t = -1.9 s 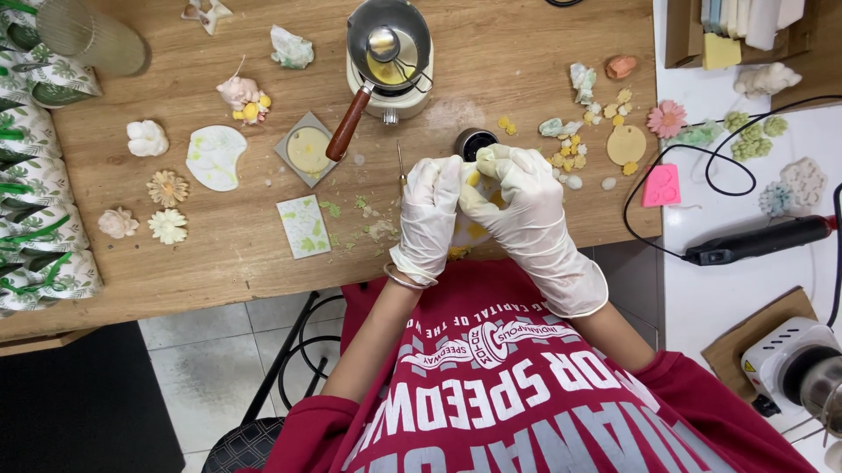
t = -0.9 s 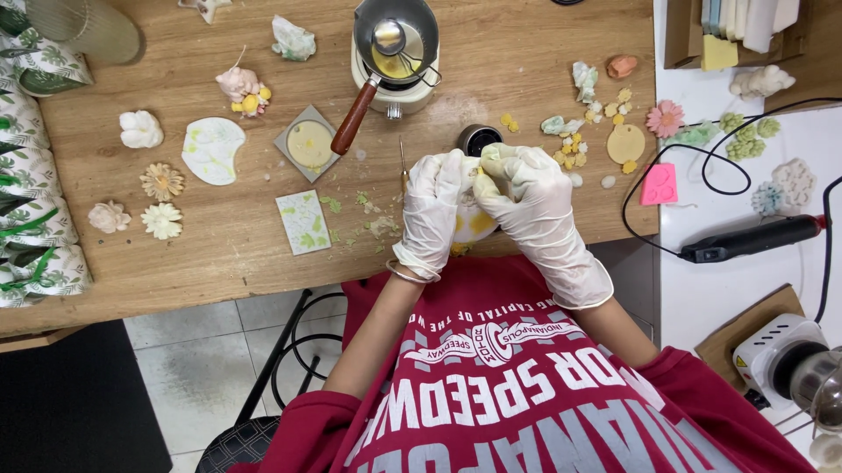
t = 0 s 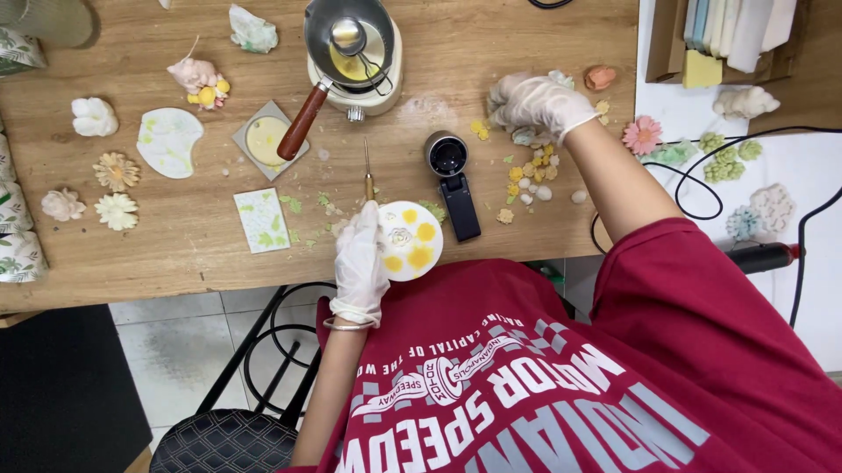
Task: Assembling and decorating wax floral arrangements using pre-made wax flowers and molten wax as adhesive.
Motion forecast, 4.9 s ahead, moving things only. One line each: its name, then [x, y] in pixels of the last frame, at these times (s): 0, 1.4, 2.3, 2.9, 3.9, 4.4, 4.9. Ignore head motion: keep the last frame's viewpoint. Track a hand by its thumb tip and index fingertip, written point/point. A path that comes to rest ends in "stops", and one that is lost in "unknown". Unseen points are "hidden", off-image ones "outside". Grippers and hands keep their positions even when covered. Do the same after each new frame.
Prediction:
round white silicone flower mold: [405, 240] [436, 227] [418, 239] [424, 242] [377, 233] [386, 224] [405, 224]
tiny yellow wax flower: [409, 215] [439, 205] [419, 208] [428, 208] [437, 147] [441, 120] [441, 120]
small yellow wax flower: [425, 233] [460, 214] hidden hidden [378, 209] [387, 199] [405, 197]
small yellow wax flower: [393, 263] [432, 253] hidden hidden [382, 258] [400, 245] [417, 242]
larger yellow wax flower: [420, 256] [457, 240] hidden hidden [394, 233] [407, 218] [425, 216]
left hand: [370, 224]/[369, 212] [416, 187]/[432, 191] [405, 194]/[418, 197] [412, 195]/[424, 198] [330, 209]/[362, 207] [335, 208]/[358, 198] [381, 193]/[390, 186]
right hand: [490, 126]/[493, 119] [462, 191]/[451, 183] [415, 222]/[431, 192] [426, 218]/[436, 193] [465, 117]/[473, 117] [474, 85]/[484, 89] [415, 179]/[408, 178]

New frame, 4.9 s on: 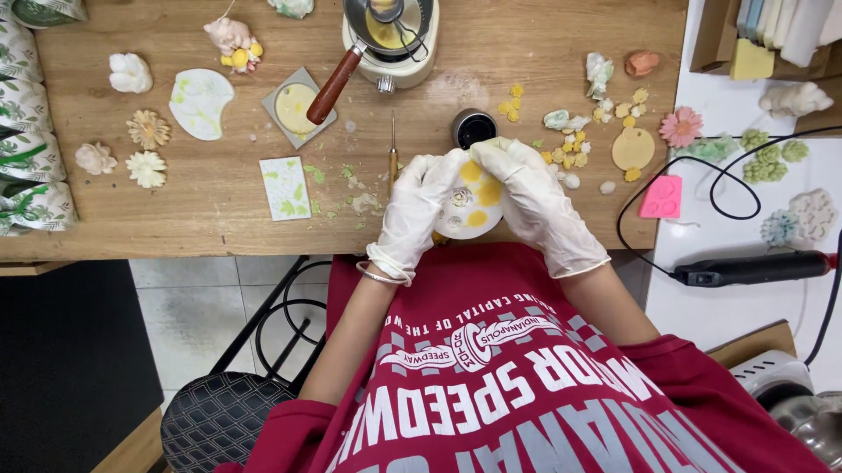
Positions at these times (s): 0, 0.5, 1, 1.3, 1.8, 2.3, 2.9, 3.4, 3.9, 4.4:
round white silicone flower mold: [467, 198] [471, 198] [470, 201] [458, 191] [453, 200] [454, 202] [455, 203] [454, 197] [434, 196] [436, 198]
small yellow wax flower: [470, 171] [471, 170] [473, 171] [459, 165] [459, 167] [460, 167] [466, 168] [478, 161] [529, 107] [527, 97]
small yellow wax flower: [478, 218] [480, 220] [478, 222] [469, 214] hidden hidden hidden [461, 214] [449, 215] [453, 214]
larger yellow wax flower: [488, 192] [491, 193] [491, 196] [478, 186] hidden hidden hidden [471, 187] [451, 187] [451, 187]
left hand: [446, 165]/[453, 160] [446, 156]/[459, 159] [449, 156]/[461, 155] [439, 152]/[451, 152] [440, 158]/[454, 156] [436, 160]/[447, 156] [442, 161]/[451, 159] [440, 157]/[445, 162] [406, 162]/[420, 162] [403, 174]/[411, 170]
right hand: [485, 152]/[475, 151] [502, 156]/[485, 155] [501, 158]/[484, 152] [487, 153]/[495, 133] [451, 185]/[470, 148] [450, 182]/[467, 153] [458, 178]/[472, 157] [482, 165]/[480, 151] [545, 109]/[536, 108] [534, 92]/[536, 91]

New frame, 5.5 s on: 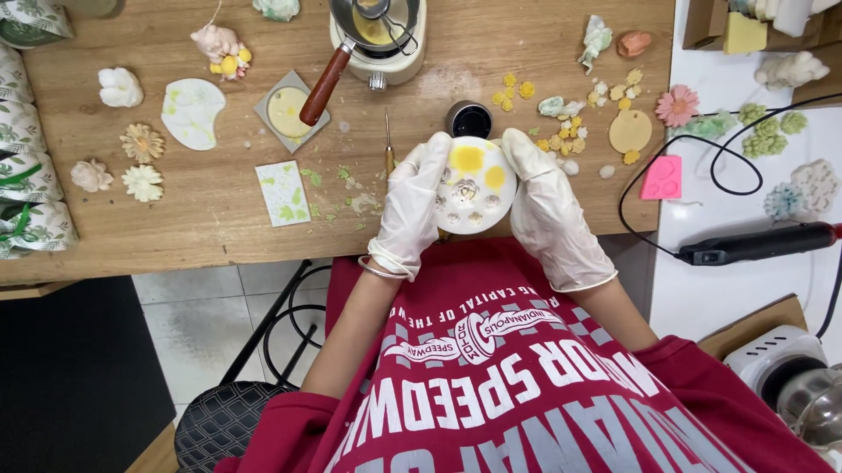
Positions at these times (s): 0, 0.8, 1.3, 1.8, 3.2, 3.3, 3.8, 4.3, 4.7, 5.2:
round white silicone flower mold: [474, 185] [473, 203] [470, 198] [454, 190] [463, 197] stops
small yellow wax flower: [495, 177] [478, 177] [475, 172] [458, 162] [469, 166] stops
larger yellow wax flower: [467, 159] [452, 194] [452, 191] [441, 186] [450, 194] stops
left hand: [441, 143]/[457, 153] [462, 159]/[470, 166] [459, 155]/[465, 162] [439, 147]/[449, 153] [452, 155]/[462, 162] [452, 154]/[462, 162] [454, 157]/[466, 162] [452, 154]/[464, 162] [451, 155]/[463, 163] [460, 156]/[464, 164]
right hand: [518, 137]/[492, 141] [506, 159]/[495, 160] [505, 145]/[486, 155] [461, 182]/[476, 145] [467, 174]/[479, 150] [467, 174]/[479, 150] [468, 175]/[481, 150] [464, 176]/[475, 152] [464, 178]/[474, 155] [465, 175]/[478, 161]

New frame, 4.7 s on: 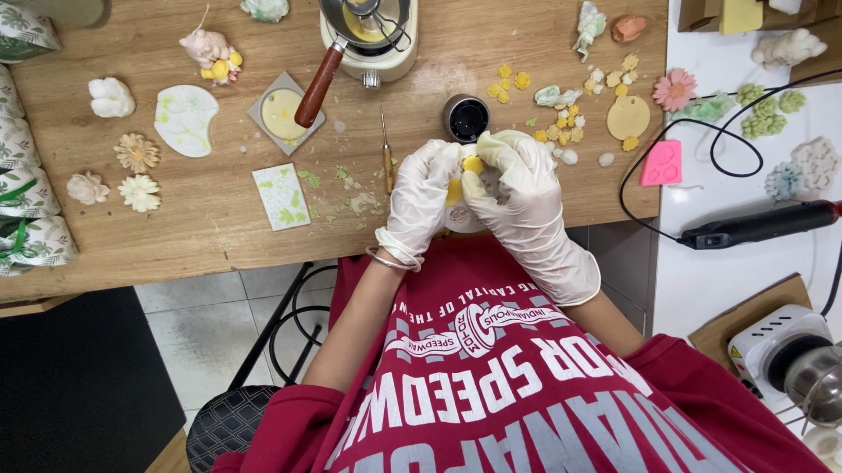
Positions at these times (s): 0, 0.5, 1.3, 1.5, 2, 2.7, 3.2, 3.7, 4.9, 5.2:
round white silicone flower mold: [467, 193] [467, 192] [480, 191] [484, 186] [463, 192] [494, 198] [485, 172] [470, 184] [458, 180] [458, 182]
small yellow wax flower: [472, 164] [475, 166] [506, 145] [526, 129] [533, 58] [524, 66] stops
larger yellow wax flower: [454, 191] [458, 190] [463, 189] [464, 190] [444, 201] [465, 201] [471, 154] [462, 160] stops
left hand: [456, 151]/[468, 158] [465, 151]/[469, 159] [466, 149]/[459, 173] [466, 149]/[462, 170] [435, 163]/[442, 180] [460, 176]/[464, 163] [442, 160]/[459, 158] [433, 166]/[446, 155] [428, 160]/[442, 157] [427, 163]/[441, 157]
right hand: [470, 173]/[480, 149] [471, 170]/[484, 156] [528, 143]/[517, 139] [550, 120]/[531, 120] [541, 42]/[544, 51] [515, 138]/[492, 151] [526, 136]/[518, 132] [499, 133]/[485, 137] [437, 174]/[474, 138] [441, 174]/[471, 131]

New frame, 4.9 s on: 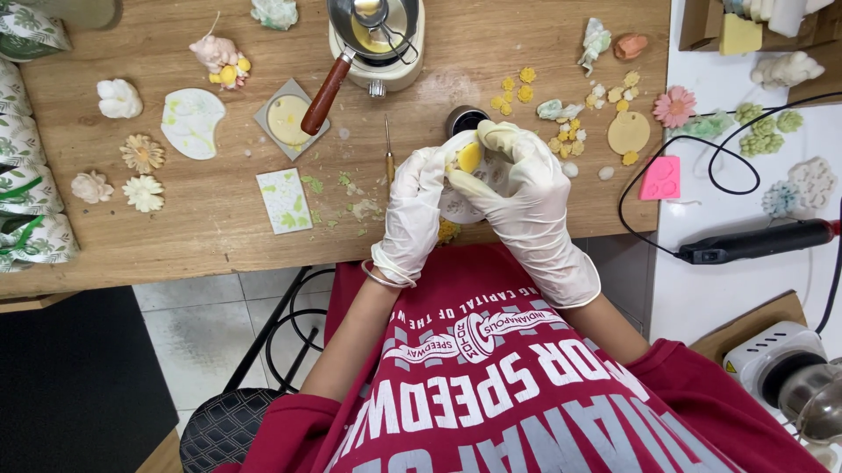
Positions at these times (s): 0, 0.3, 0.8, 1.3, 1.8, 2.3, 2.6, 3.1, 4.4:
round white silicone flower mold: [470, 180] [470, 181] [468, 188] [466, 192] [458, 197] [455, 203] [453, 203] [446, 192] [424, 181]
larger yellow wax flower: [470, 156] [471, 157] [477, 160] [484, 161] [485, 163] [488, 165] [487, 164] [496, 155] [513, 39]
left hand: [439, 160]/[453, 157] [438, 163]/[452, 157] [445, 165]/[460, 158] [455, 170]/[465, 158] [457, 168]/[472, 156] [460, 170]/[471, 158] [459, 170]/[469, 161] [445, 166]/[451, 155] [379, 192]/[389, 184]
right hand: [450, 172]/[488, 138] [454, 172]/[484, 131] [459, 175]/[487, 132] [470, 174]/[489, 136] [471, 181]/[485, 141] [478, 180]/[491, 157] [477, 182]/[493, 157] [493, 167]/[491, 150] [498, 28]/[505, 38]

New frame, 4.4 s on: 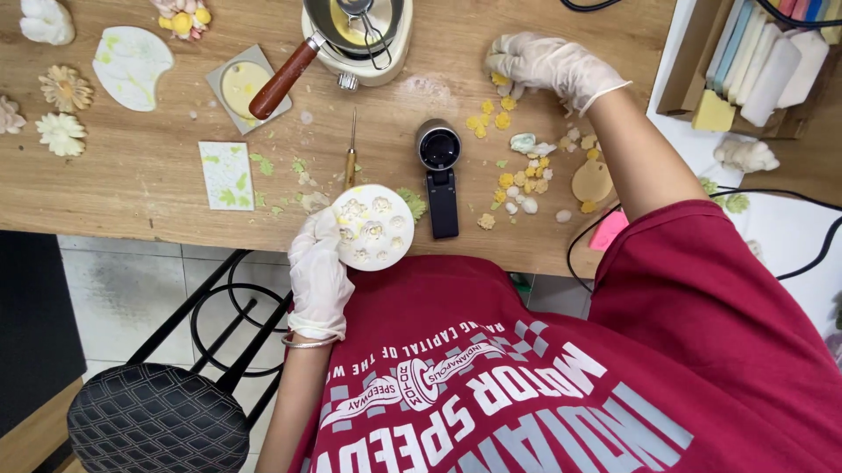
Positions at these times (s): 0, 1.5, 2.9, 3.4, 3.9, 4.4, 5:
round white silicone flower mold: [372, 227] [303, 245] [281, 188] stops
metal pot with wooden handle: [353, 16] [353, 16] [359, 33] [310, 85] [286, 128] [271, 145] [211, 159]
small metal ladle: [354, 5] [354, 5] [379, 14] [352, 70] [342, 109] [343, 128] [372, 125]
larger yellow wax flower: [500, 78] [473, 84] stops
left hand: [327, 218]/[340, 208] [247, 217]/[290, 206] [273, 94]/[314, 118] [269, 180]/[273, 184] [270, 214]/[260, 218] [257, 214]/[263, 229] [215, 223]/[225, 228]
right hand: [486, 65]/[492, 74] [576, 71]/[597, 49] [329, 64]/[314, 38] [288, 133]/[249, 108] [270, 146]/[262, 133] [321, 146]/[314, 140] [350, 141]/[346, 137]

